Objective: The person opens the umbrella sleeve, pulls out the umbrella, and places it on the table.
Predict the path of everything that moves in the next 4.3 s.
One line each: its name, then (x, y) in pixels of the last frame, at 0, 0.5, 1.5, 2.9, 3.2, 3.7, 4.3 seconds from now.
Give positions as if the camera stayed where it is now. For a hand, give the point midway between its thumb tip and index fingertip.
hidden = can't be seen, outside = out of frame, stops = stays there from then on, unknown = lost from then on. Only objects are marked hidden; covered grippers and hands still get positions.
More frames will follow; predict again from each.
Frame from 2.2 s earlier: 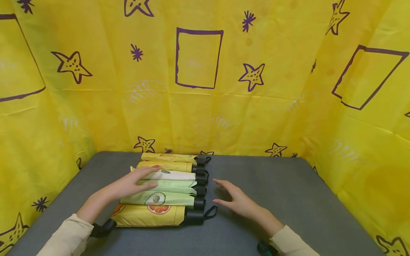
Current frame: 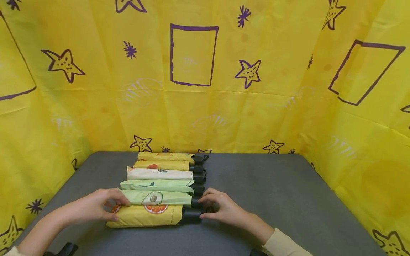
black folded umbrella with yellow tip: (191, 215) (191, 214) (191, 215) (198, 212) (201, 210) stops
right hand: (196, 213) (194, 215) (191, 220) (206, 214) (211, 212) stops

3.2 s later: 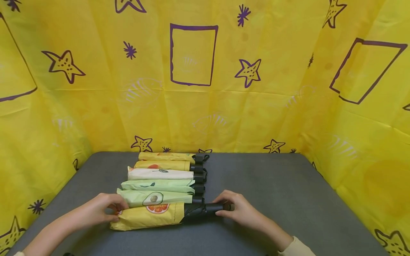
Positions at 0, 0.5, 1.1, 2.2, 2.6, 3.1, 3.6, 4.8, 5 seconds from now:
black folded umbrella with yellow tip: (201, 210) (203, 211) (203, 210) (205, 209) (206, 210) (208, 210) (212, 209) (241, 203) (245, 201)
right hand: (212, 212) (213, 212) (213, 211) (222, 207) (227, 206) (231, 206) (240, 202) (276, 187) (280, 185)

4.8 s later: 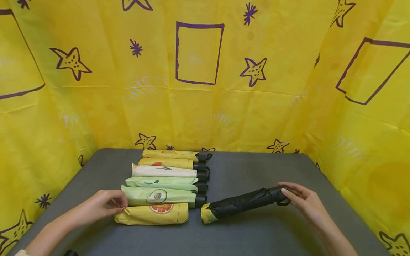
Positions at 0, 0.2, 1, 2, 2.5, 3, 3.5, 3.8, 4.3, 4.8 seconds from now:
black folded umbrella with yellow tip: (245, 203) (249, 200) (257, 196) (258, 204) (258, 209) stops
left hand: (120, 211) (121, 211) (123, 210) (124, 210) (124, 210) (125, 209) (125, 209) (126, 209) (126, 203) (126, 193)
right hand: (280, 187) (284, 185) (293, 184) (291, 197) (288, 207) (288, 210) (287, 208) (283, 199) (266, 193) (249, 193)

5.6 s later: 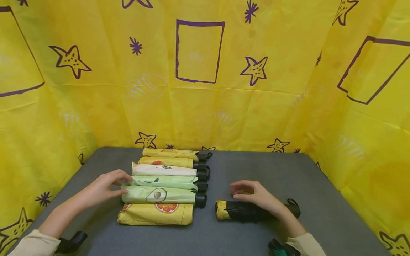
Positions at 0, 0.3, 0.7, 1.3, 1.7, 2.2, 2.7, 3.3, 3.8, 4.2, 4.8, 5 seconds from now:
black folded umbrella with striped yellow tip: (201, 201) (201, 201) (201, 201) (201, 201) (200, 201) (200, 201) (200, 200) (200, 199) (202, 197) (205, 194) (209, 192) (209, 190)
left hand: (126, 189) (125, 190) (125, 192) (125, 194) (125, 195) (125, 195) (127, 196) (125, 197) stops
right hand: (231, 193) (224, 192) (214, 193) (203, 193) (199, 197) (196, 201) (195, 201) (196, 200) (200, 198) (208, 195) (218, 190) (221, 188)

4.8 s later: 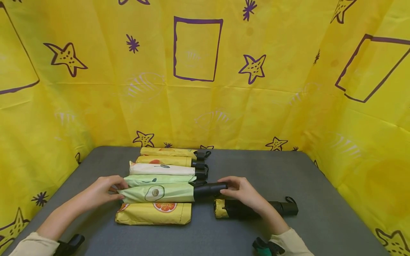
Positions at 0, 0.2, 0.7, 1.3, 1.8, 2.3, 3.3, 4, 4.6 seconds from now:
black folded umbrella with striped yellow tip: (207, 191) (208, 189) (209, 188) (212, 188) (218, 186) (226, 184) (248, 183) (252, 184) (254, 187)
right hand: (217, 189) (219, 187) (227, 183) (235, 181) (245, 177) (258, 171) (283, 170) (288, 172) (289, 177)

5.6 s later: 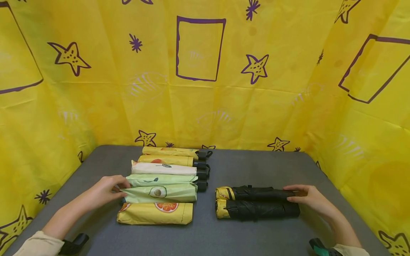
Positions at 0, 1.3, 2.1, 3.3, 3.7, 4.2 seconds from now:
left hand: (125, 196) (126, 183) (131, 178) (136, 180) stops
right hand: (285, 194) (264, 179) (236, 180) (210, 183) (203, 182) (197, 184)

